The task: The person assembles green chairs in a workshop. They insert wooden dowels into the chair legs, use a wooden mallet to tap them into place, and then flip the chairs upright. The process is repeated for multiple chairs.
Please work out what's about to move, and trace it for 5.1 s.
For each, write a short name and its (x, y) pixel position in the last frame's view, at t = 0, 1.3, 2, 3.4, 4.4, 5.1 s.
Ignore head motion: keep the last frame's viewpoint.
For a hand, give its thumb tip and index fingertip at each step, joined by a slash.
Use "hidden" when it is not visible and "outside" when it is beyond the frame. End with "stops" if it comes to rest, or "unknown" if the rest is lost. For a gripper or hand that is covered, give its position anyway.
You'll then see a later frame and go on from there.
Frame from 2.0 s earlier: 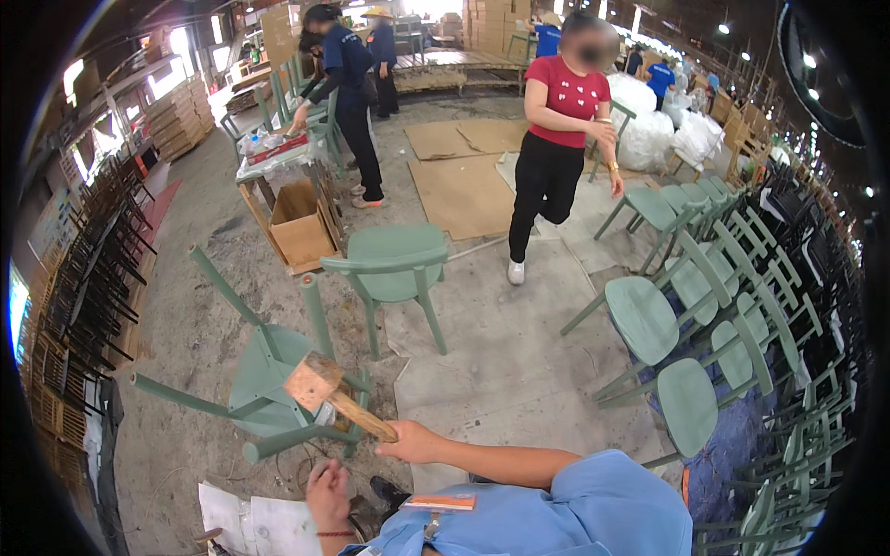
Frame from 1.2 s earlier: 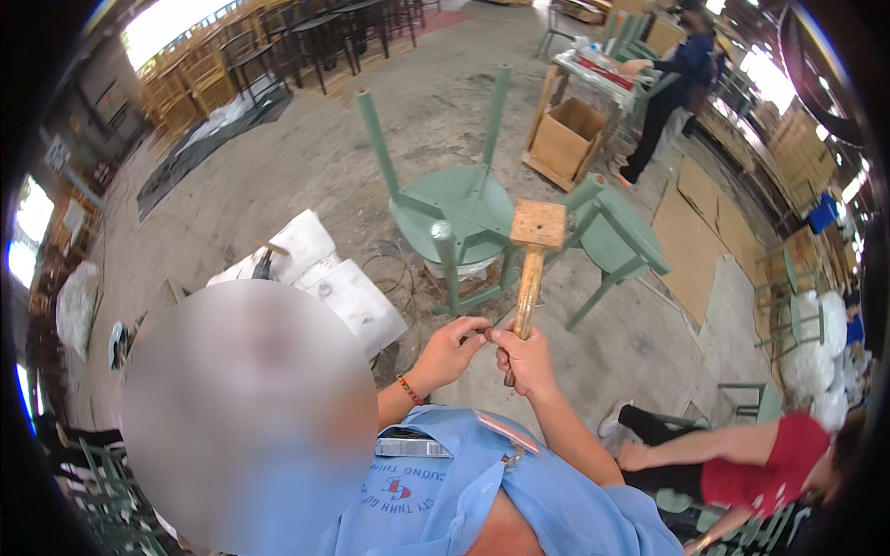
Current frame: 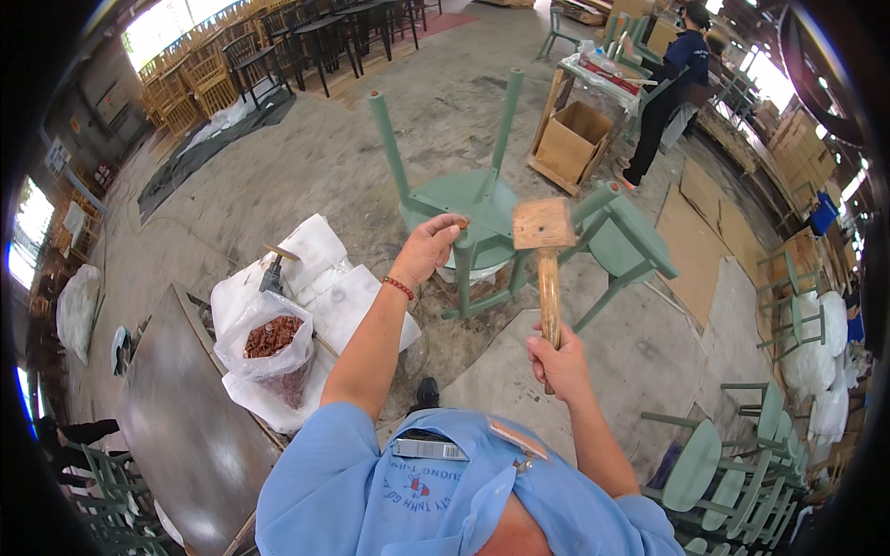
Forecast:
wooden mallet: (545, 253) (486, 191) (552, 296) (352, 286) hidden hidden
green wooden chair: (466, 208) (466, 208) (466, 208) (466, 208) (558, 227) (738, 389)
left hand: (457, 225)/(465, 221) (471, 240)/(470, 224) (451, 253)/(437, 239) (583, 232)/(570, 203) (685, 77)/(670, 61) unknown
right hand: (531, 337)/(533, 333) (561, 264)/(563, 228) (599, 341)/(591, 331) (586, 469)/(587, 464) (610, 371)/(594, 376) (708, 530)/(707, 499)

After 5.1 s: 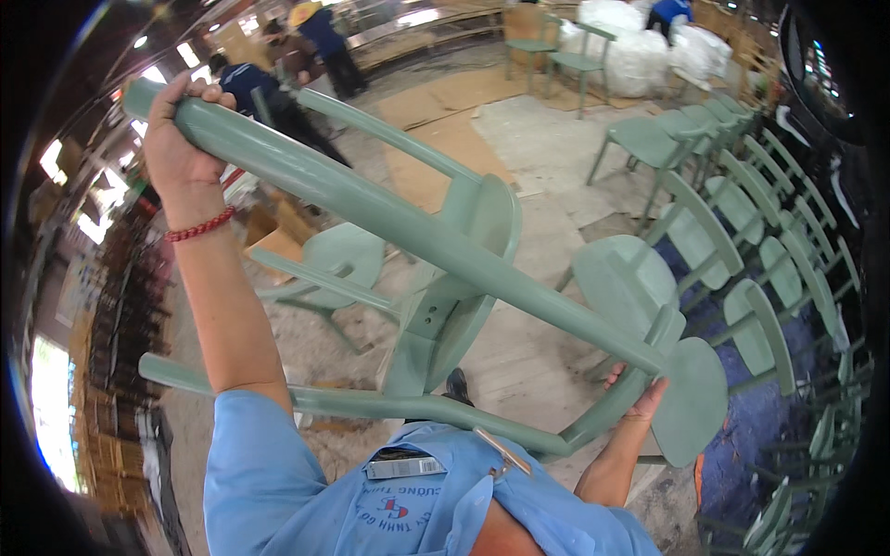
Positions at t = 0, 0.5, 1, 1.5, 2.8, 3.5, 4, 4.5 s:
green wooden chair: (456, 285) (535, 167) (501, 174) (508, 185) stops
left hand: (184, 76)/(189, 85) (390, 104)/(396, 107) (463, 185)/(484, 189) (481, 217)/(484, 227) (464, 431)/(462, 425) (391, 505)/(387, 500) (435, 501)/(429, 498) (464, 491)/(459, 489)
right hand: (670, 378)/(628, 352) (634, 140)/(632, 135) (476, 189)/(472, 179) (553, 234)/(555, 225) outside outside outside (637, 484)/(639, 475)

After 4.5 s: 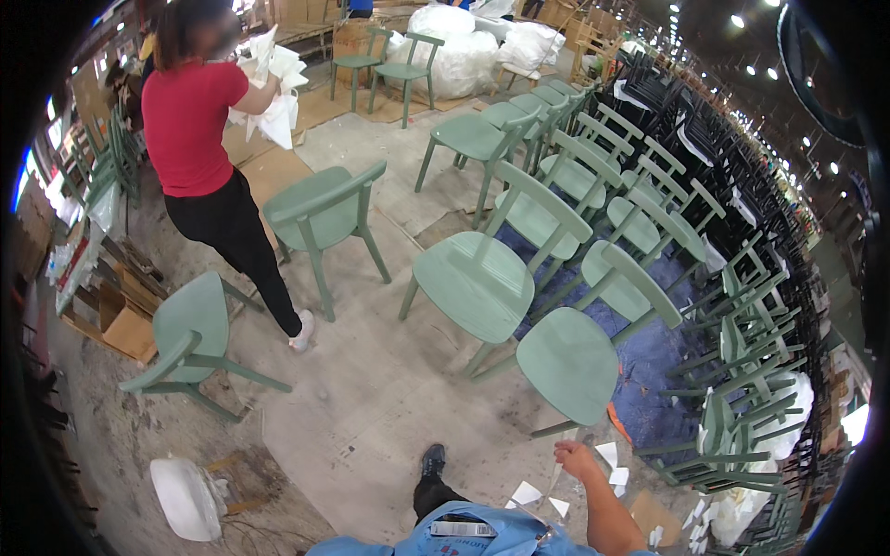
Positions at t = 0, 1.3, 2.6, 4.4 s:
left hand: (395, 524)/(389, 524) (618, 551)/(612, 549) outside unknown
right hand: (557, 455)/(555, 447) outside outside unknown

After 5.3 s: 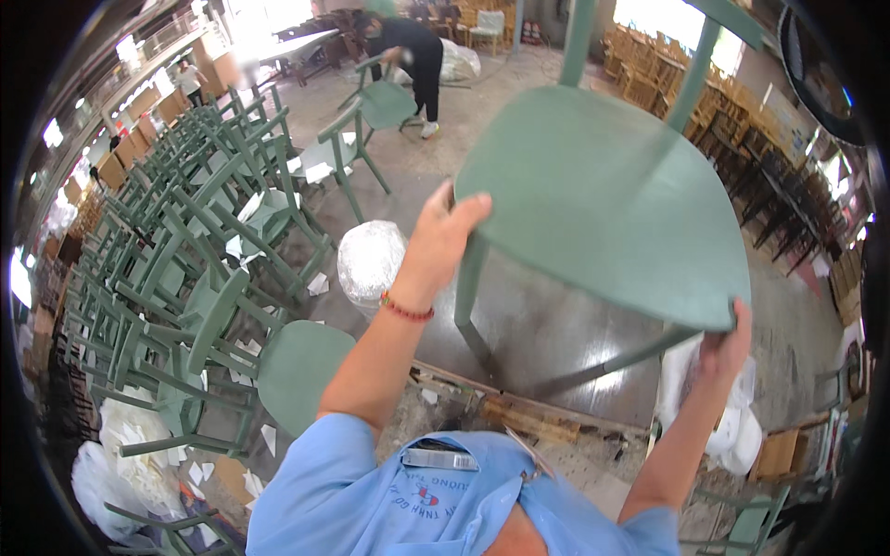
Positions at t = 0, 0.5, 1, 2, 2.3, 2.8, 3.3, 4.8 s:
green wooden chair: (605, 202) (599, 175) (607, 167) (557, 167) (508, 132) (594, 188) (577, 154) (571, 124)
left hand: (489, 199)/(490, 182) (487, 149)/(491, 155) (493, 147)/(494, 157) (476, 134)/(472, 139) (454, 117)/(455, 128) (491, 140)/(489, 145) (490, 117)/(490, 123) (506, 107)/(505, 111)
right hand: (740, 299)/(730, 284) (725, 231)/(714, 232) (725, 235)/(711, 236) (597, 408)/(593, 405) (611, 456)/(608, 456) (632, 356)/(650, 350) (623, 277)/(628, 276) (618, 242)/(623, 239)

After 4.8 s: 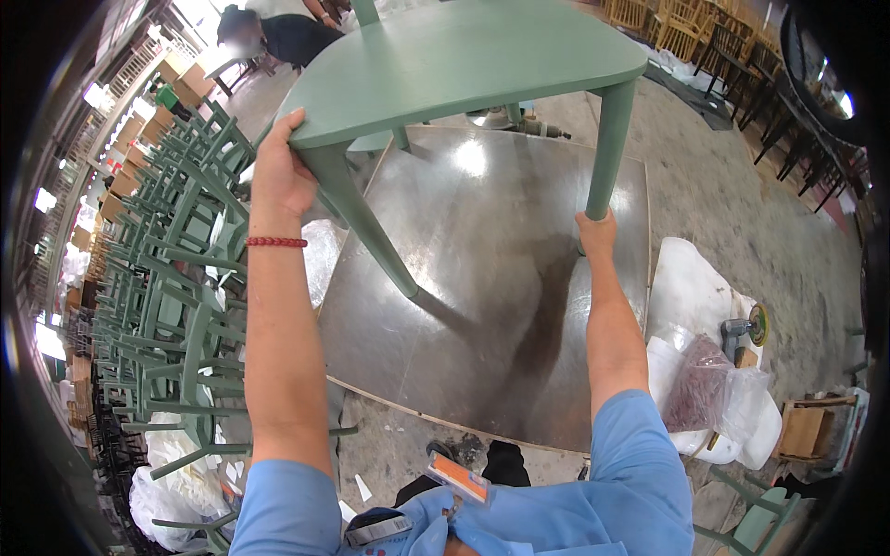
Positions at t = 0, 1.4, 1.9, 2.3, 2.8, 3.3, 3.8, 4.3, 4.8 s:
green wooden chair: (466, 67) (367, 223) (333, 270) (274, 509) outside hidden hidden (800, 503) (808, 477)
left hand: (298, 109)/(312, 108) (232, 237)/(252, 230) (223, 276)/(237, 248) (274, 491)/(266, 460) (228, 409)/(297, 389) unknown
right hand: (580, 213)/(589, 206) (560, 461)/(595, 458) (646, 474)/(651, 468) unknown

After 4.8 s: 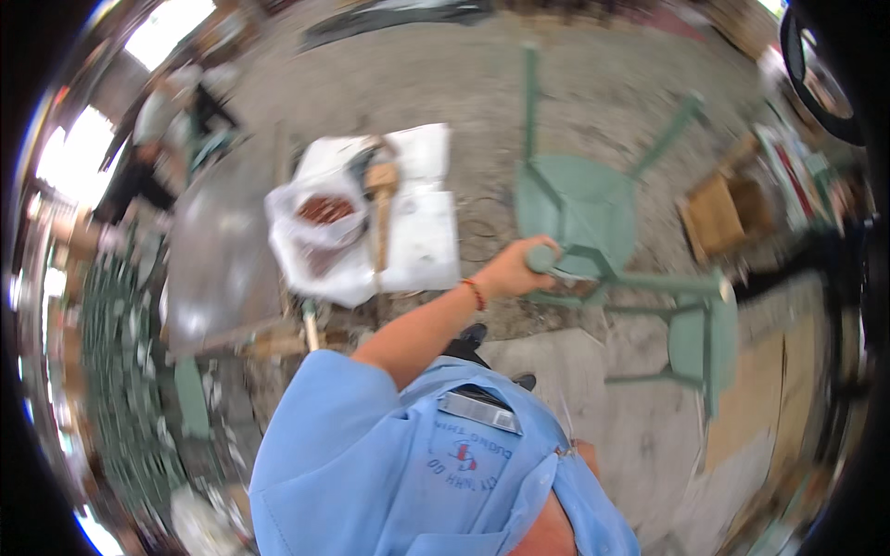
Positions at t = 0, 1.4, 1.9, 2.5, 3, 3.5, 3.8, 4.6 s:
green wooden chair: (576, 215) (575, 201) (600, 208) stops
green-tipped paintbrush: (310, 324) (502, 300) (736, 302) (733, 315) stops
left hand: (553, 280)/(557, 258) (490, 327)/(495, 340) (545, 276)/(559, 263) stops
right hand: (573, 439)/(569, 440) (502, 315)/(489, 296) (721, 313)/(732, 309) (717, 333)/(726, 330) (727, 317)/(719, 321) (727, 317)/(716, 325) stops

